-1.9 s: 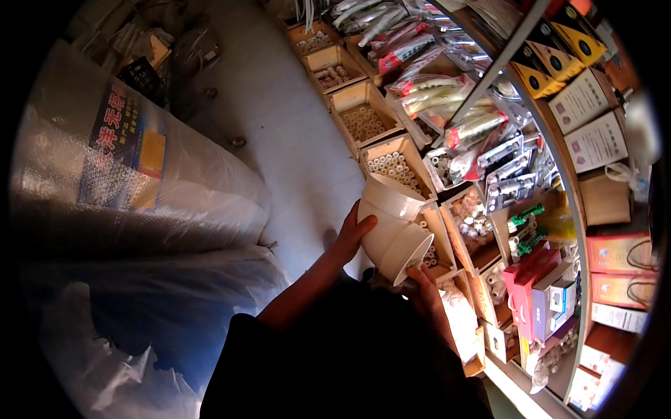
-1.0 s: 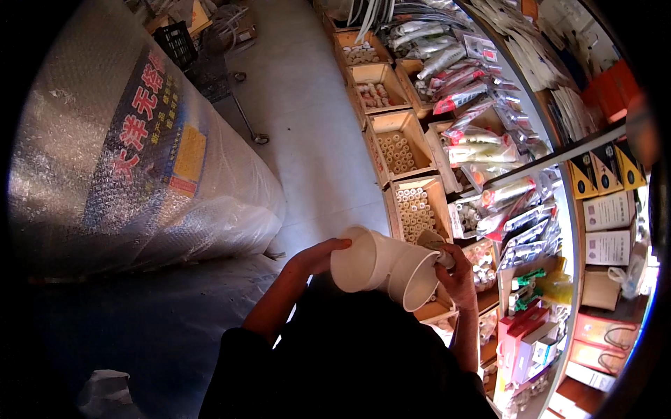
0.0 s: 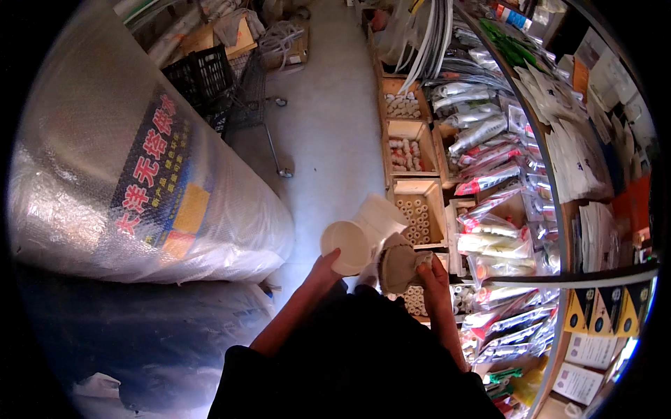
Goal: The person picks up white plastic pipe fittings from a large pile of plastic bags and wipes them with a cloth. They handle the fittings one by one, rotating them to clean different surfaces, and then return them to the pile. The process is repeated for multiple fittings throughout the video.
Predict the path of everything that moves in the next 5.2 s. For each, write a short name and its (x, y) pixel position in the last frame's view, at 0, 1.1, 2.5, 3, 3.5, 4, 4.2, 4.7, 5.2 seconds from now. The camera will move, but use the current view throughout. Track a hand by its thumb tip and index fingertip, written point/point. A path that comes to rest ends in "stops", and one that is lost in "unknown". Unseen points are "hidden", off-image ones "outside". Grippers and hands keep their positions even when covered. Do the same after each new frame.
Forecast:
white plastic elbow pipe fitting: (363, 236) (335, 131) (347, 91) (326, 53) (337, 59) (343, 37) (343, 29) (350, 31) (340, 16)
beige wiping cloth: (399, 267) (341, 157) (357, 62) (344, 58) (345, 30) (354, 22) (358, 28) (362, 23) (347, 7)
left hand: (338, 248)/(346, 247) (319, 147)/(334, 152) (336, 92)/(339, 100) (313, 57)/(319, 63) (322, 60)/(325, 68) (336, 36)/(340, 43) (336, 29)/(340, 37) (338, 31)/(339, 38) (326, 17)/(326, 19)
right hand: (421, 267)/(417, 253) (364, 153)/(359, 151) (366, 74)/(370, 70) (345, 67)/(349, 68) (349, 30)/(351, 28) (363, 28)/(364, 27) (367, 34)/(369, 34) (362, 21)/(364, 22) (348, 5)/(349, 4)

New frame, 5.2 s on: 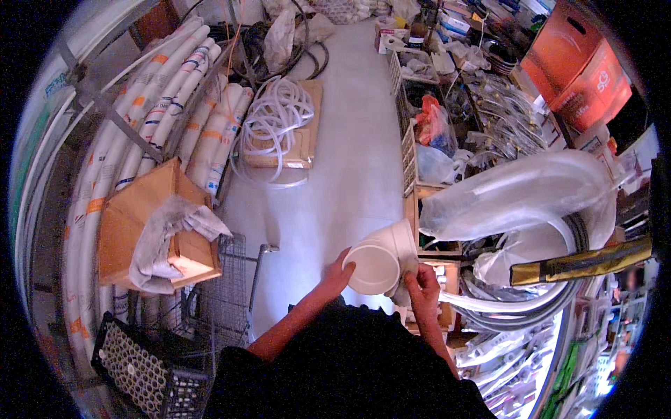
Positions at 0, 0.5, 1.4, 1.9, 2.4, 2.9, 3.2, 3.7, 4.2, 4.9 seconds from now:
white plastic elbow pipe fitting: (382, 258) (353, 220) (386, 148) (387, 108) (366, 74) (364, 60) (368, 43) (379, 29) (370, 16) (365, 4)
beige wiping cloth: (405, 285) (375, 216) (378, 116) (376, 91) (358, 56) (332, 39) (356, 29) (358, 23) (358, 13) outside
left hand: (353, 263)/(351, 250) (326, 221)/(328, 204) (377, 136)/(375, 116) (366, 97)/(364, 93) (347, 57)/(348, 62) (334, 43)/(334, 45) (348, 30)/(349, 32) (352, 16)/(356, 19) (358, 12)/(358, 14) outside
right hand: (409, 276)/(412, 269) (373, 227)/(377, 218) (385, 120)/(383, 119) (414, 110)/(417, 101) (391, 76)/(391, 82) (383, 55)/(384, 58) (385, 37)/(385, 40) (396, 29)/(397, 34) (379, 18)/(381, 20) (372, 5)/(375, 7)

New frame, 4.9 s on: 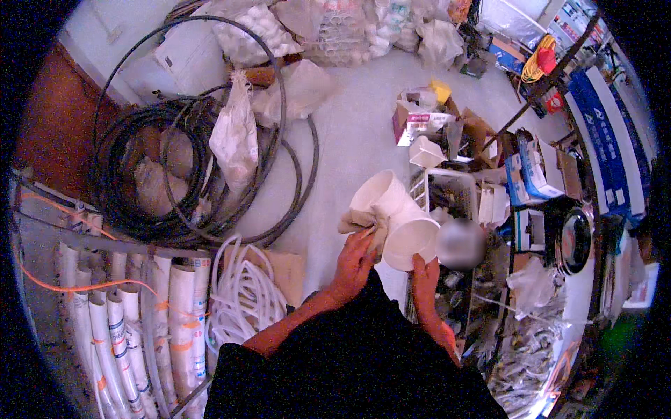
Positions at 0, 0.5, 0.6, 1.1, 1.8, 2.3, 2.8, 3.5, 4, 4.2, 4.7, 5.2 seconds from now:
white plastic elbow pipe fitting: (396, 220) (435, 135) (437, 131) (391, 61) (381, 7) (411, 1) outside outside outside outside outside outside
beige wiping cloth: (365, 225) (396, 137) (397, 126) (375, 100) (375, 65) (379, 39) (378, 25) (367, 6) (385, 1) outside outside outside
left hand: (372, 251)/(373, 233) (406, 162)/(412, 145) (407, 150)/(413, 134) (371, 95)/(374, 100) (372, 56)/(380, 59) (373, 31)/(376, 36) (373, 14)/(378, 23) outside/(364, 4) outside outside outside outside
right hand: (416, 256)/(422, 243) (439, 184)/(440, 179) (437, 177)/(437, 171) (416, 111)/(409, 102) (410, 59)/(413, 63) (429, 47)/(431, 49) (413, 31)/(412, 36) outside outside outside outside outside

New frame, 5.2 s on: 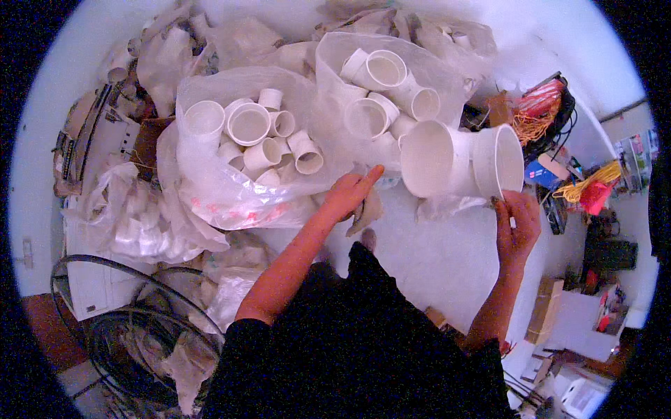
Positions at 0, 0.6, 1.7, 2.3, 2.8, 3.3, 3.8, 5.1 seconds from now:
white plastic elbow pipe fitting: (461, 160) (437, 88) (417, 111) (360, 96) (360, 96) (360, 96) (360, 96) hidden
beige wiping cloth: (365, 212) (378, 200) (391, 176) (385, 188) (376, 160) (372, 159) (371, 188) (286, 284)
clear plastic bag of fittings with teal print: (388, 110) (388, 110) (383, 91) (385, 92) (378, 86) (375, 92) (372, 95) (371, 99)
left hand: (377, 171)/(363, 195) (377, 166)/(367, 182) (379, 140)/(382, 164) (374, 158)/(373, 173) (361, 128)/(365, 145) (355, 128)/(357, 148) (360, 158)/(365, 171) (266, 282)/(273, 273)
right hand: (498, 200)/(502, 194) (438, 132)/(440, 129) (428, 119)/(427, 108) (428, 120)/(432, 120) (385, 119)/(397, 125) (351, 128)/(361, 133) (375, 136)/(376, 135) (229, 123)/(226, 116)

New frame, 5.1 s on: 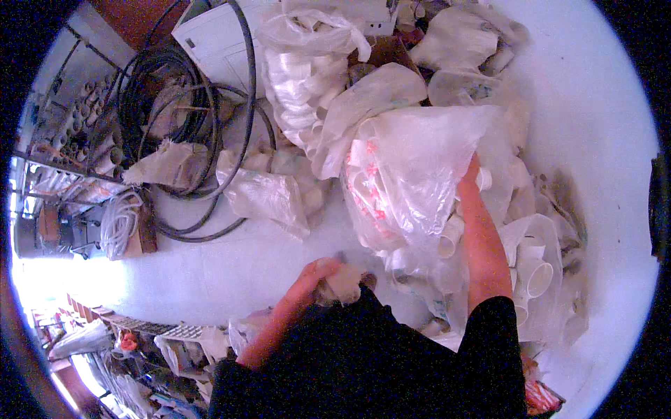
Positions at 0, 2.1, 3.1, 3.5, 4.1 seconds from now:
beige wiping cloth: (340, 285) hidden (164, 303) (145, 291) (133, 306)
white plastic elbow pipe fitting: hidden (259, 305) (188, 318) (162, 296) (136, 305)
clear plastic bag of fittings with red print: (425, 183) (425, 162) (425, 162) (425, 162) hidden
left hand: (335, 266)/(342, 265) (234, 309)/(242, 292) (160, 309)/(167, 300) (141, 295)/(148, 289) (134, 314)/(137, 304)
right hand: (455, 153)/(458, 145) (277, 296)/(272, 288) (182, 298)/(185, 297) (151, 272)/(155, 271) (124, 286)/(127, 287)

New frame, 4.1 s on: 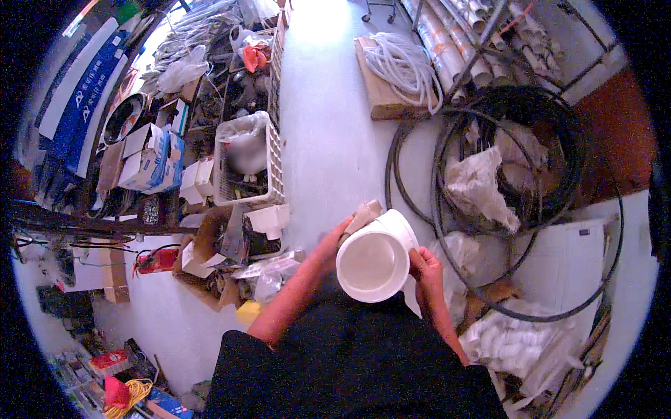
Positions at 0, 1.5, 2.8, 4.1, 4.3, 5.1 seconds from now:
beige wiping cloth: (363, 217) hidden (339, 21) outside outside outside
white plastic elbow pipe fitting: (377, 257) (349, 67) (346, 10) outside outside outside
left hand: (350, 218)/(366, 222) (335, 80)/(343, 81) (323, 16)/(331, 17) outside outside outside
right hand: (413, 251)/(408, 253) (376, 72)/(369, 79) (357, 16)/(356, 19) outside outside outside

